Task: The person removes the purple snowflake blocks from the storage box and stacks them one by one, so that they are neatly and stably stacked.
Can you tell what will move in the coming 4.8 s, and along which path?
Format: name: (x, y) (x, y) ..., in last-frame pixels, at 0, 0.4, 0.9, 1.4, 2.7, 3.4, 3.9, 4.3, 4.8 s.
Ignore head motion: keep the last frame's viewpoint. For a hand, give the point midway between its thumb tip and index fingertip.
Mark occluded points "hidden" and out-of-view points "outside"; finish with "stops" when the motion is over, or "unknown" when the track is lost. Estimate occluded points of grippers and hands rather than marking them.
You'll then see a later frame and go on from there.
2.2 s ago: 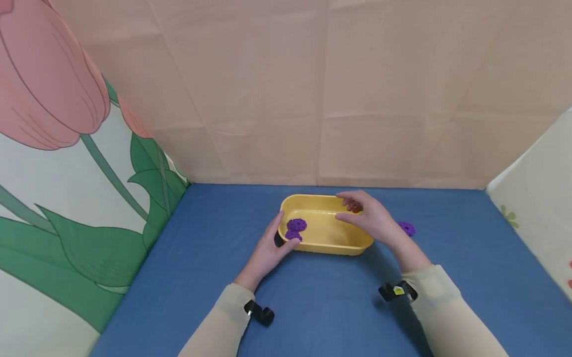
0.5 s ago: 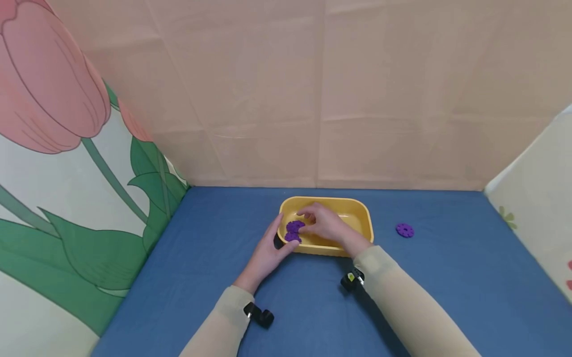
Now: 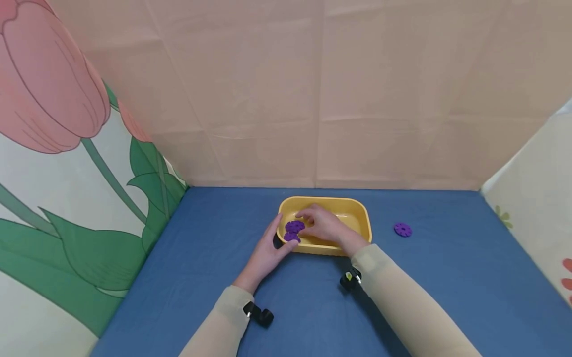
purple snowflake block: (295, 226) (295, 226) (295, 226) (297, 226) (331, 210) (369, 209) (388, 211) (406, 215) (408, 227)
right hand: (307, 226) (307, 226) (307, 228) (308, 227) (341, 211) (379, 211) (398, 213) (415, 216) (419, 228)

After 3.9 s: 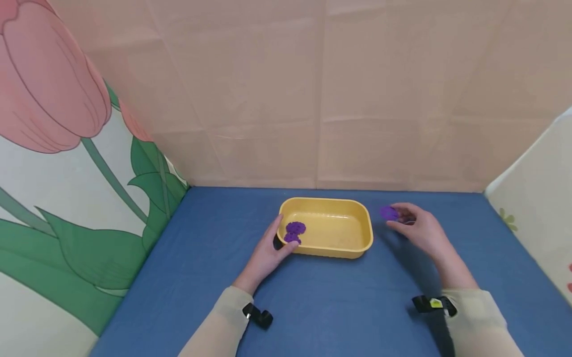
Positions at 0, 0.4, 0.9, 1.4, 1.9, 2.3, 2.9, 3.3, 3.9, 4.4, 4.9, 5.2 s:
purple snowflake block: (389, 213) (408, 217) (409, 229) (406, 232) stops
right hand: (400, 214) (417, 218) (421, 230) (419, 234) (419, 235) (418, 235) (415, 228) (369, 218) (318, 229) (308, 241) stops

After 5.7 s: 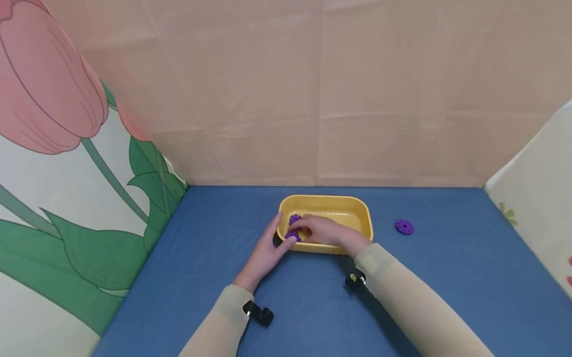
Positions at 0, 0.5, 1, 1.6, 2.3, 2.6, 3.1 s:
purple snowflake block: (292, 235) (292, 235) (294, 234) (295, 234) (297, 230) (307, 220) (323, 211)
right hand: (304, 235) (303, 237) (304, 236) (304, 236) (308, 232) (317, 223) (334, 214)

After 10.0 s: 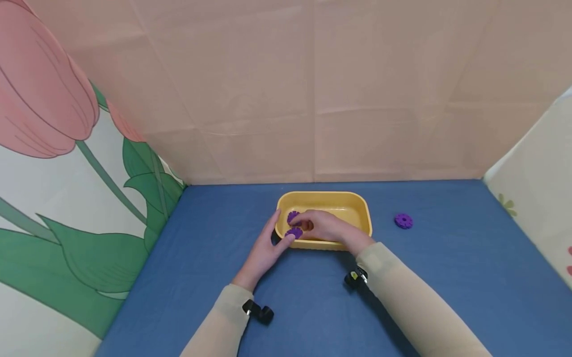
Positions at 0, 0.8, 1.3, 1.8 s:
purple snowflake block: (294, 232) (295, 232) (297, 230) (301, 215)
right hand: (304, 232) (305, 234) (306, 232) (311, 217)

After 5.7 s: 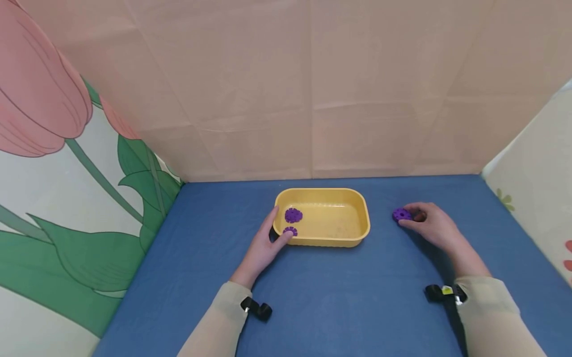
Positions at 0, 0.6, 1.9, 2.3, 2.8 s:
right hand: (414, 215) (413, 214) (408, 198) (373, 195) (324, 208)

